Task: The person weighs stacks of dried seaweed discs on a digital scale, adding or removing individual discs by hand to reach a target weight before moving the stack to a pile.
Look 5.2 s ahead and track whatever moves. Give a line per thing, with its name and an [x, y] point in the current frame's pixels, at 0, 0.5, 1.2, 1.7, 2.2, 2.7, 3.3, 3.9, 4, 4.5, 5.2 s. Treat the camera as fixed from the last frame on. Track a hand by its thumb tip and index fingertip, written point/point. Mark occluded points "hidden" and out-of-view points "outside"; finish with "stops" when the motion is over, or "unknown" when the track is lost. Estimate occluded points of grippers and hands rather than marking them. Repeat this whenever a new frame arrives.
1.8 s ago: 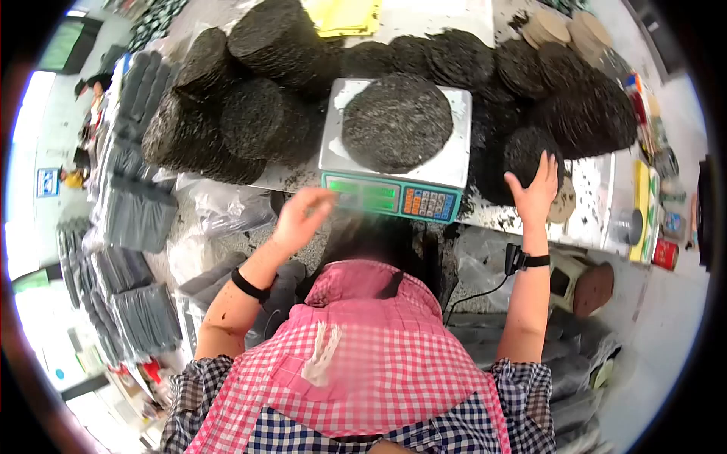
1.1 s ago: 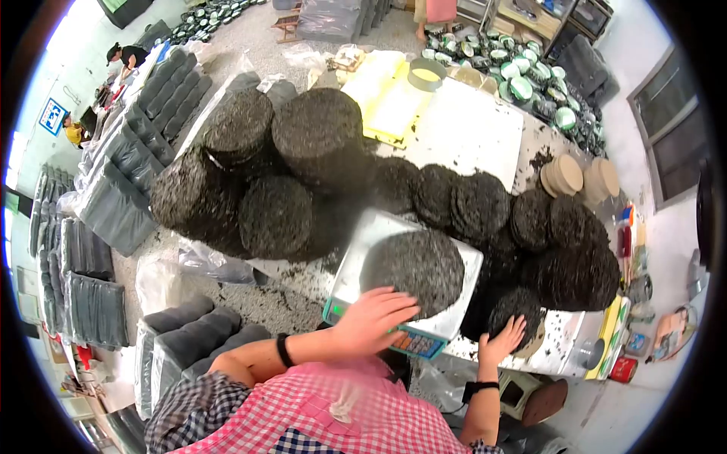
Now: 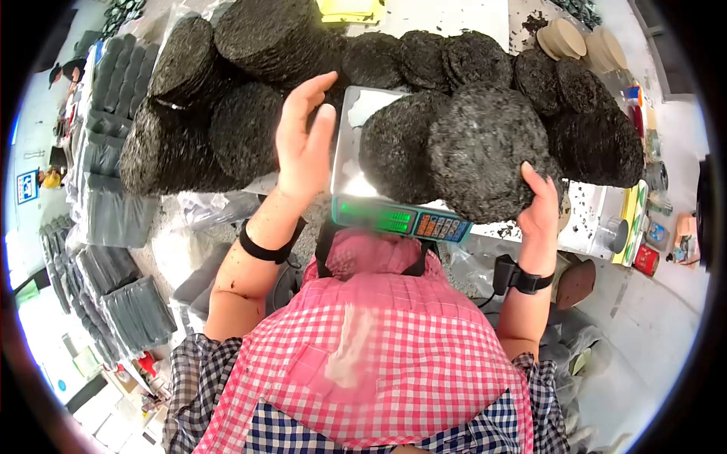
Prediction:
stack of dried seaweed discs: [403, 148] [403, 148] [403, 148] [403, 148] [403, 148] [403, 148] [403, 148] [420, 144] [423, 148] [420, 154] [425, 158]
dried seaweed disc: [491, 152] [458, 195] [521, 225] [517, 226] [573, 224] [428, 139] [416, 146] [422, 140] [423, 142] [421, 148] [430, 153]
left hand: [327, 109]/[328, 80] [409, 180]/[405, 152] [505, 208]/[487, 164] [507, 214]/[499, 180] [362, 174]/[358, 159] [420, 156]/[424, 124] [300, 131]/[303, 116] [395, 146]/[367, 109] [397, 151]/[375, 113] [400, 149]/[374, 124] [429, 129]/[420, 115]
right hand: [524, 164]/[519, 154] [483, 211]/[474, 185] [546, 245]/[539, 219] [537, 235]/[525, 214] [580, 240]/[574, 223] [452, 140]/[454, 127] [561, 205]/[563, 206] [427, 167]/[462, 150] [440, 156]/[492, 136] [431, 123]/[438, 108] [514, 142]/[505, 137]

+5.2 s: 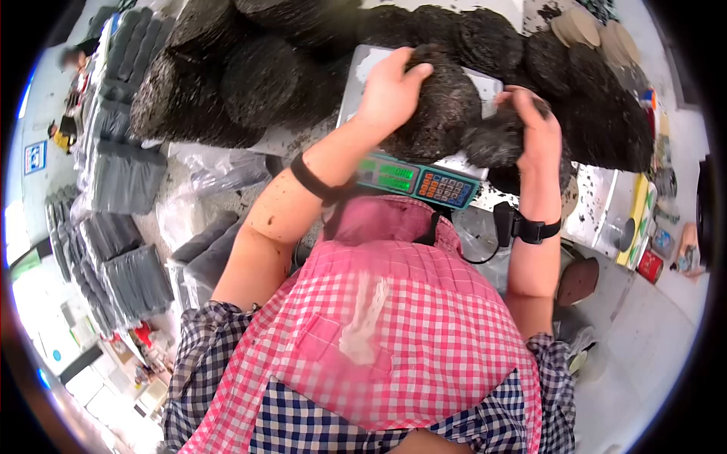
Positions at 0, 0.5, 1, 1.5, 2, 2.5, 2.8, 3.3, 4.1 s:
stack of dried seaweed discs: [429, 108] [423, 107] [438, 35] [405, 25] stops
dried seaweed disc: [434, 102] [426, 104] [437, 25] hidden hidden hidden hidden hidden hidden
torn piece of dried seaweed: [498, 138] [538, 156] [545, 152] [545, 152] [545, 152] [545, 152] [545, 152] hidden hidden
stack of dried seaweed discs: hidden hidden [261, 81] [261, 81] [221, 64] [316, 84] [369, 92] [384, 99] [412, 102]
dried seaweed disc: hidden hidden hidden hidden hidden [379, 55] [369, 80] hidden hidden
dried seaweed disc: hidden hidden hidden hidden hidden hidden hidden [545, 158] [582, 167]
left hand: [432, 73]/[424, 62] [348, 95]/[337, 78] [338, 79]/[325, 45] [276, 111]/[250, 70] [212, 100]/[202, 76] [278, 91]/[305, 77] [315, 94]/[346, 84] [344, 100]/[324, 74] [478, 147]/[488, 130]
right hand: [516, 90]/[509, 88] [558, 132]/[544, 141] [462, 33]/[463, 25] [558, 116]/[567, 113] [488, 97]/[485, 82] [405, 95]/[402, 63] [380, 142]/[361, 102] [516, 183]/[553, 156] [589, 194]/[588, 181]

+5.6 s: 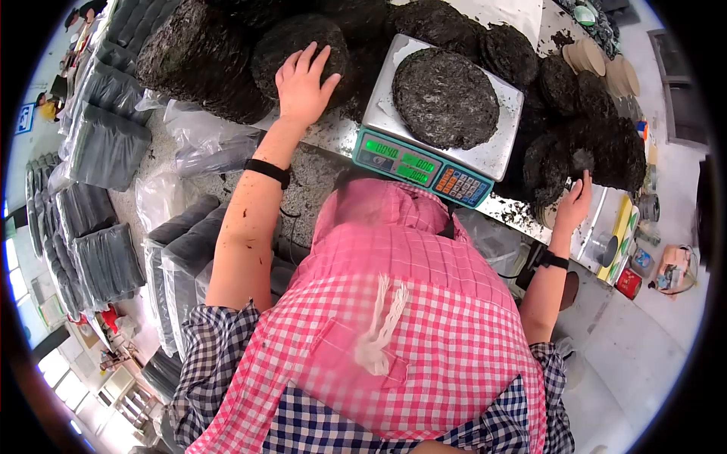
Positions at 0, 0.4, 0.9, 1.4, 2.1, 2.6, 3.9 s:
stack of dried seaweed discs: [444, 99] [444, 99] [458, 90] [481, 33] stops
dried seaweed disc: [571, 157] [546, 167] [546, 167] [546, 167] [546, 167] hidden hidden
stack of dried seaweed discs: [298, 54] [298, 54] [298, 54] [298, 54] [444, 114] [482, 32] [482, 32]
dried seaweed disc: hidden hidden hidden hidden [316, 37] [436, 39] [457, 98]
left hand: [336, 76]/[328, 48] [343, 67]/[333, 42] [440, 66]/[420, 41] [312, 83]/[300, 38] [445, 156]/[460, 97] [394, 47]/[397, 28] [342, 63]/[348, 50]
right hand: [580, 180]/[586, 171] [456, 144]/[462, 108] [479, 89]/[497, 92] [523, 61]/[524, 59] [479, 103]/[488, 94] [531, 179]/[559, 177] [508, 132]/[532, 93]

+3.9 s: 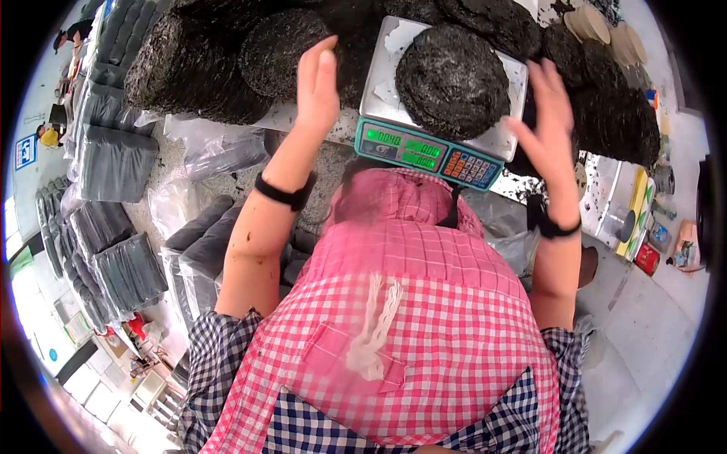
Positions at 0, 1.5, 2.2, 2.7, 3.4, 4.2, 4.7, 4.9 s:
stack of dried seaweed discs: [284, 52] [284, 52] [332, 53] [243, 29] [308, 18] [470, 90] stops
dried seaweed disc: hidden hidden hidden [585, 131] [614, 147] [471, 88] stops
left hand: [326, 56]/[332, 40] [308, 67]/[297, 35] [325, 76]/[303, 42] [265, 49]/[256, 27] [249, 34]/[262, 26] [313, 75]/[297, 46] [411, 62]/[405, 40] [458, 86]/[444, 44]
right hand: [513, 111]/[535, 68] [569, 91]/[574, 89] [328, 100]/[341, 14] [379, 39]/outside [617, 177]/[617, 167] [496, 160]/[520, 112] [528, 103]/[528, 106] [495, 90]/[512, 83]

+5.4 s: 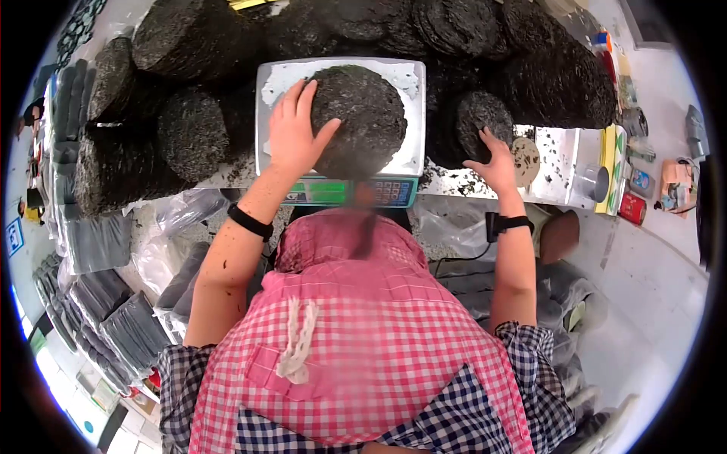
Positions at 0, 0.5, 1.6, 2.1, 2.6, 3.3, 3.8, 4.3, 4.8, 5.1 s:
stack of dried seaweed discs: [353, 120] [324, 131] [324, 131] [324, 131] [324, 131] [349, 114] outside [423, 4] stops
dried seaweed disc: [484, 126] [381, 115] [328, 127] hidden hidden hidden hidden hidden hidden hidden
dried seaweed disc: hidden hidden [501, 131] [387, 155] [479, 131] [471, 131] hidden hidden hidden hidden
stack of dried seaweed discs: hidden hidden hidden hidden [191, 134] [191, 134] [191, 134] [134, 151] [123, 196] [205, 124]
dried seaweed disc: hidden hidden hidden hidden hidden hidden hidden [178, 127] [168, 133] [199, 121]
left hand: [334, 121]/[313, 84] [322, 114]/[333, 99] [251, 103]/[247, 84] [380, 100]/[366, 93] [362, 97]/[354, 74] [332, 119]/[299, 84] [253, 110]/[228, 80] [140, 172]/[143, 167] [138, 225]/[120, 221] [186, 159]/[183, 148]
right hand: [469, 163]/[483, 133] [392, 199]/[407, 135] [517, 140]/[516, 128] [398, 131]/[404, 119] [503, 132]/[517, 131] [379, 122]/[404, 107] outside [230, 120]/[216, 91] [182, 145]/[176, 138] [241, 100]/[227, 98]

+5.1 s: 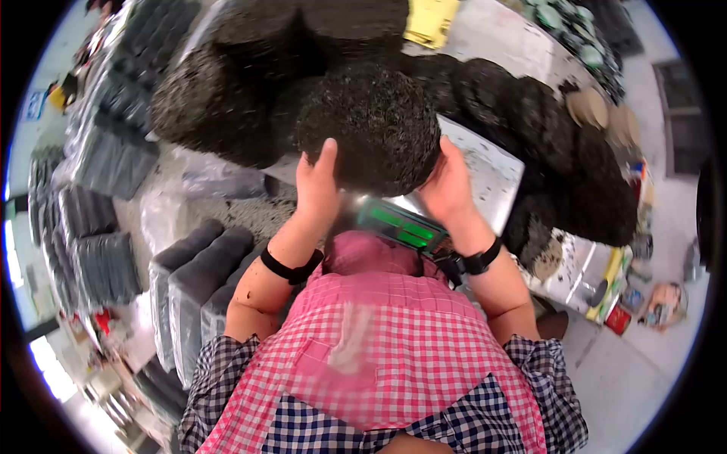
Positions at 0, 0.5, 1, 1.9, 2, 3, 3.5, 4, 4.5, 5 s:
stack of dried seaweed discs: [368, 131] [452, 168] [452, 168] [452, 168] [452, 168] [586, 146] stops
dried seaweed disc: hidden [541, 224] [581, 246] [457, 169] [457, 169] [588, 144] hidden hidden hidden hidden
stack of dried seaweed discs: hidden [314, 117] [314, 117] [314, 117] [314, 117] [314, 117] [261, 98] [398, 141] [439, 173] [439, 173]
dried seaweed disc: hidden hidden hidden hidden hidden hidden hidden [513, 146] [442, 171] [442, 171]
left hand: [328, 149]/[318, 135] [344, 157]/[340, 125] [437, 151]/[435, 126] [354, 143]/[353, 127] [347, 146]/[346, 132] [336, 157]/[324, 122] [263, 136]/[261, 122] [348, 145]/[358, 128] [341, 149]/[335, 119] [339, 149]/[332, 108]
right hand: [432, 138]/[414, 126] [515, 239]/[548, 219] [576, 268]/[583, 255] [534, 236]/[550, 217] [548, 236]/[553, 228] [591, 156]/[579, 160] [430, 183]/[437, 141] [522, 172]/[522, 157] [453, 228]/[468, 193] [527, 242]/[537, 224]

